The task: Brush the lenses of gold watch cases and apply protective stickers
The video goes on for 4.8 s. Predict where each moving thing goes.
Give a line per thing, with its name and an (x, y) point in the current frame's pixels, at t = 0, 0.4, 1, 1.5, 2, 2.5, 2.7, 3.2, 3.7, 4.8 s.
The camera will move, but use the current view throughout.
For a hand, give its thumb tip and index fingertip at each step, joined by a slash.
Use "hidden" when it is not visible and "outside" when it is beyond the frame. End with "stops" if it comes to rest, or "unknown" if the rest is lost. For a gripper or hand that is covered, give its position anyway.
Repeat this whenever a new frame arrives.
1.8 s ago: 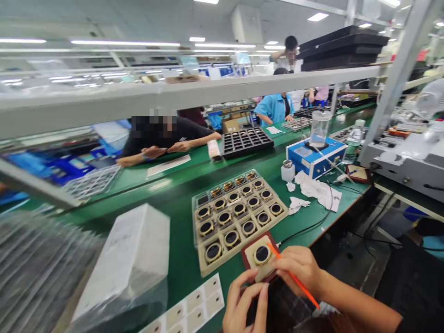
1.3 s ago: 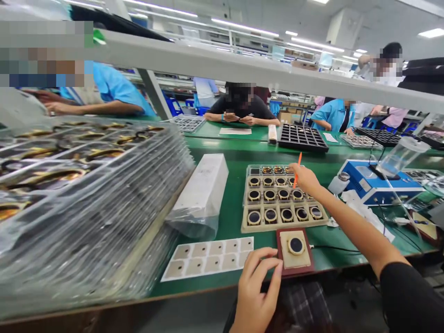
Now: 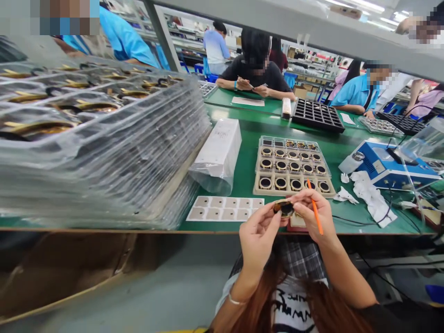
orange brush: (316, 209) (337, 227) (318, 221) (335, 191) (318, 187) (337, 197) (320, 216) (303, 166) hidden (324, 214)
gold watch case: (302, 209) (302, 209) (302, 209) (302, 209) (302, 209) (302, 209) (303, 208) (294, 164) hidden hidden
gold watch case: (283, 208) (304, 222) (295, 217) (282, 210) (283, 211) (278, 213) (279, 209) (279, 209) (276, 204) (308, 207)
left hand: (280, 212)/(278, 204) (303, 231)/(304, 221) (292, 215)/(296, 211) (283, 208)/(283, 206) (284, 207)/(284, 206) (279, 207)/(280, 205) (279, 206)/(280, 204) (277, 204)/(279, 201) (274, 202)/(276, 197) (284, 208)/(285, 202)
right hand: (293, 203)/(296, 198) (309, 220)/(314, 217) (299, 214)/(303, 214) (320, 190)/(311, 194) (310, 190)/(305, 202) (320, 193)/(311, 199) (305, 213)/(305, 207) (286, 167)/(291, 163) (275, 131)/(277, 135) (307, 214)/(311, 208)

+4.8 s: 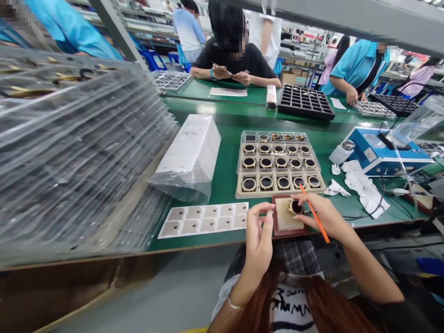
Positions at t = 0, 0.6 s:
orange brush: (314, 214) (306, 218)
right hand: (295, 216)/(300, 208) (293, 218)/(292, 214)

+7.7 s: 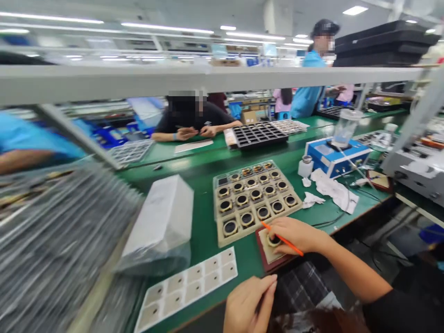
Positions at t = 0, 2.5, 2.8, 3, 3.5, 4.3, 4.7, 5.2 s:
orange brush: (283, 239) hidden (296, 257) (298, 259) (294, 252) (288, 257) (295, 244) (294, 244)
gold watch case: (246, 172) hidden (265, 278) (266, 276) (267, 267) (263, 263) (265, 262) (272, 260)

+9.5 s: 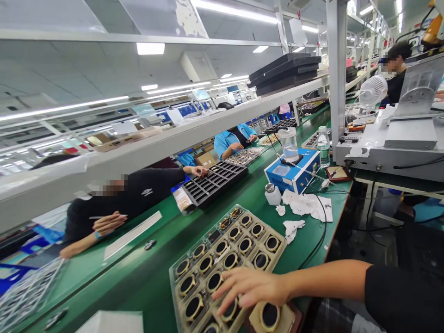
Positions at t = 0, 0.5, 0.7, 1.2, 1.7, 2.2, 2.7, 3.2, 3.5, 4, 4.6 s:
orange brush: hidden (304, 316) (306, 305) (281, 251) (268, 265) (267, 270) (265, 275) (265, 268) (296, 281) (288, 290) (307, 304)
right hand: (236, 312)/(223, 323) outside outside/(295, 332) (274, 259)/(276, 269) (262, 276)/(267, 286) (261, 282)/(265, 290) (260, 285)/(265, 294) (261, 281)/(268, 291) (288, 295)/(291, 311) (281, 305)/(283, 321) (288, 316)/(285, 329)

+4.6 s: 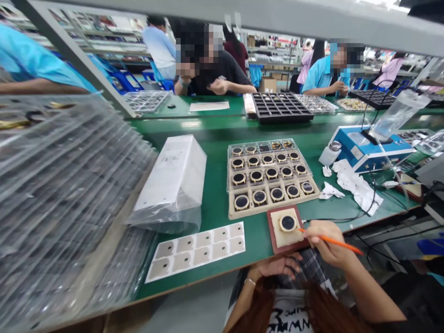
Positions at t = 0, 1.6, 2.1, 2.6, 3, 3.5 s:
orange brush: (333, 241) (278, 142) (275, 142) (278, 147) (334, 219) (329, 226)
gold watch case: (276, 145) (276, 145) (272, 148) (266, 153) (293, 221) (299, 225)
right hand: (312, 234)/(302, 238) (272, 145)/(275, 142) (270, 146)/(274, 142) (264, 149)/(269, 148) (321, 216)/(309, 210) (298, 221)/(304, 211)

